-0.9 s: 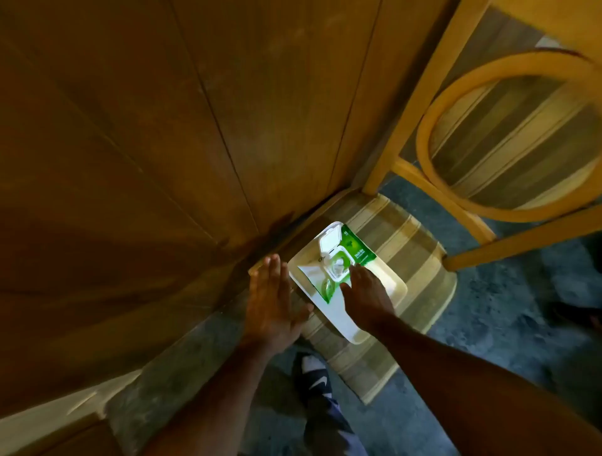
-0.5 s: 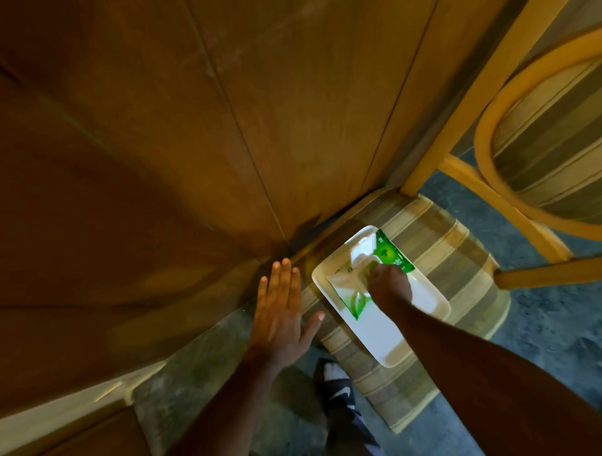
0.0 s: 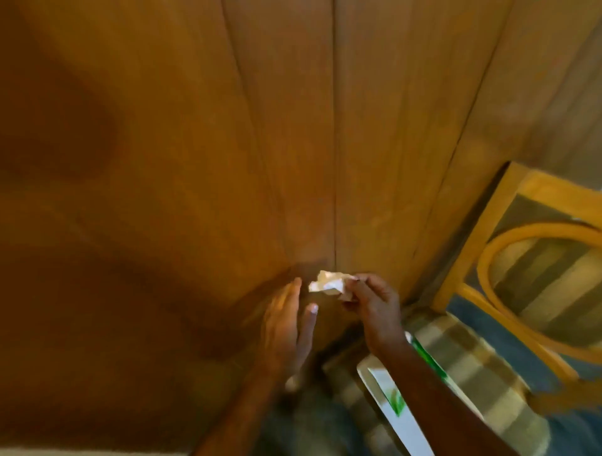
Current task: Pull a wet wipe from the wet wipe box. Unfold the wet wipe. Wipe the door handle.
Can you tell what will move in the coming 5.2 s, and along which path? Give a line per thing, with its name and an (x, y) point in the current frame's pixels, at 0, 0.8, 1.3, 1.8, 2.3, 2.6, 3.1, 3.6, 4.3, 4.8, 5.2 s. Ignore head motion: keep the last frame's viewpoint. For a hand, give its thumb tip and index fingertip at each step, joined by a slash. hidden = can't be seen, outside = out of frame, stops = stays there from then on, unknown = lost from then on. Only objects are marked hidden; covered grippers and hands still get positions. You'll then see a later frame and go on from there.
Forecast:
white wet wipe: (332, 283) outside outside outside outside outside outside outside outside outside outside
left hand: (308, 298)/(297, 277) outside unknown
right hand: (340, 279)/(336, 283) outside outside outside outside outside outside outside outside outside outside

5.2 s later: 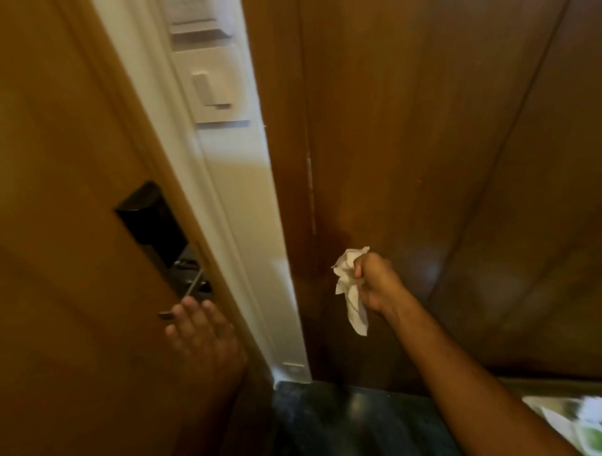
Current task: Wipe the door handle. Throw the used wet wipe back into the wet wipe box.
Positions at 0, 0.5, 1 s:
white wet wipe: (351, 285) (568, 321) outside
left hand: (229, 320)/(208, 295) (471, 329)/(468, 291) outside/(583, 441)
right hand: (354, 277)/(346, 264) (589, 318)/(587, 317) outside

